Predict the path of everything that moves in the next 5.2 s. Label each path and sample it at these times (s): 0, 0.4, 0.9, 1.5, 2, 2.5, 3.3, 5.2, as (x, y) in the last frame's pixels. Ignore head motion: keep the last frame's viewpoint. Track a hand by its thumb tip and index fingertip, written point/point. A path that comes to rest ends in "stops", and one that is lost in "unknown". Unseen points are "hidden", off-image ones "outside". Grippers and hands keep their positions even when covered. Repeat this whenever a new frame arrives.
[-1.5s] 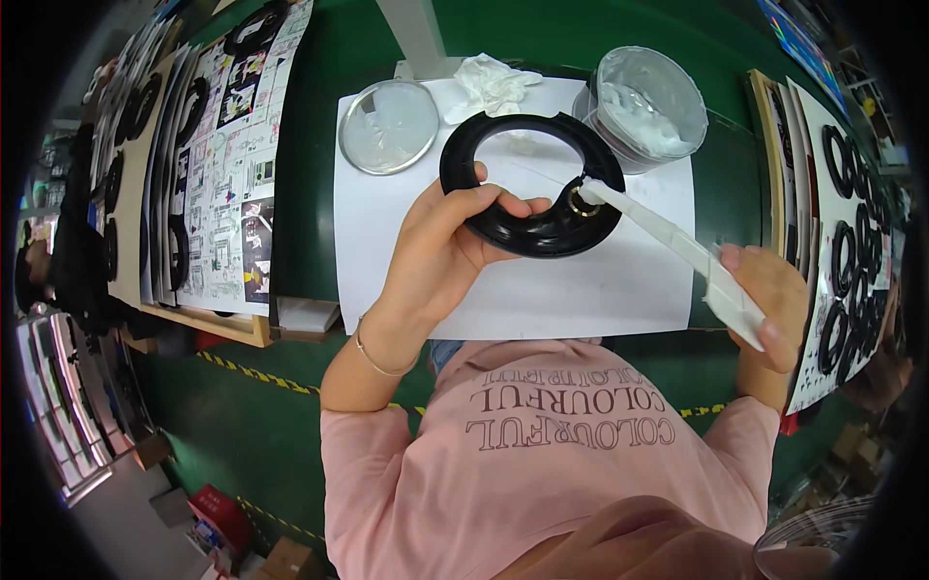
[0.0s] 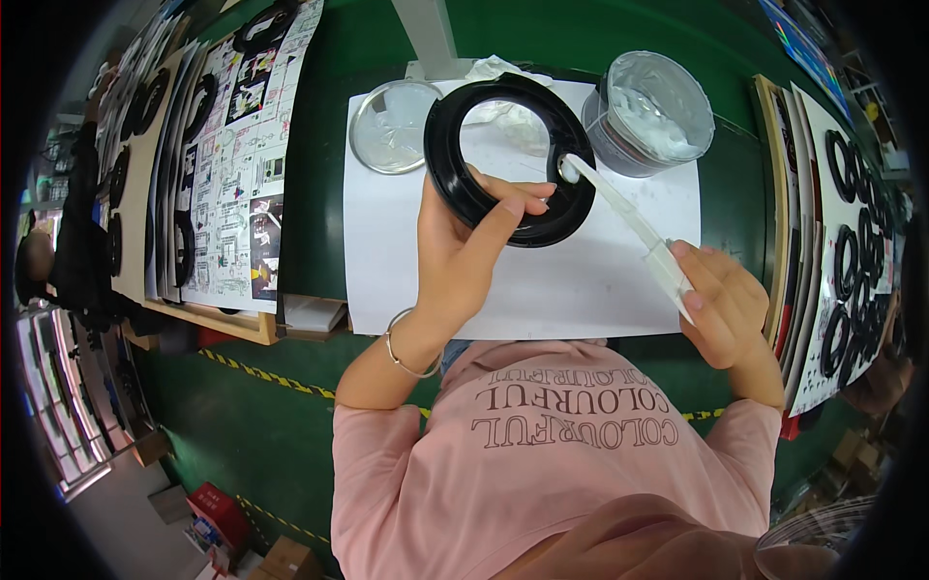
black plastic ring: (509, 161) (508, 159) (508, 156) (518, 150) (499, 151) (514, 157) (512, 155) (843, 225)
white plastic spatula: (639, 232) (633, 244) (658, 216) (675, 169) (706, 199) (702, 239) (652, 247) (707, 121)
left hand: (511, 200)/(493, 168) (505, 197)/(492, 180) (516, 205)/(491, 166) (527, 211)/(502, 165) (491, 204)/(468, 179) (512, 217)/(489, 182) (517, 220)/(491, 171) (847, 213)/(837, 210)
right hand: (689, 290)/(687, 285) (675, 304)/(671, 304) (716, 254)/(720, 249) (727, 193)/(736, 162) (727, 251)/(720, 234) (740, 284)/(754, 278) (698, 305)/(699, 283) (729, 183)/(733, 149)

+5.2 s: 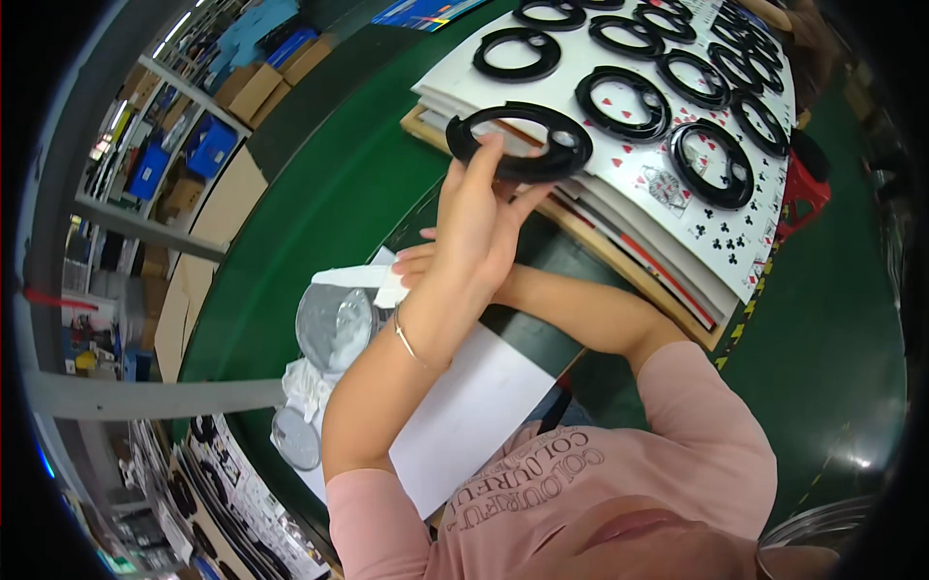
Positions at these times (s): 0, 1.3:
black plastic ring: (520, 142) (290, 396)
white plastic spatula: (366, 278) (433, 234)
left hand: (497, 137)/(503, 142) (291, 429)/(278, 400)
right hand: (437, 272)/(409, 252) (460, 199)/(453, 169)

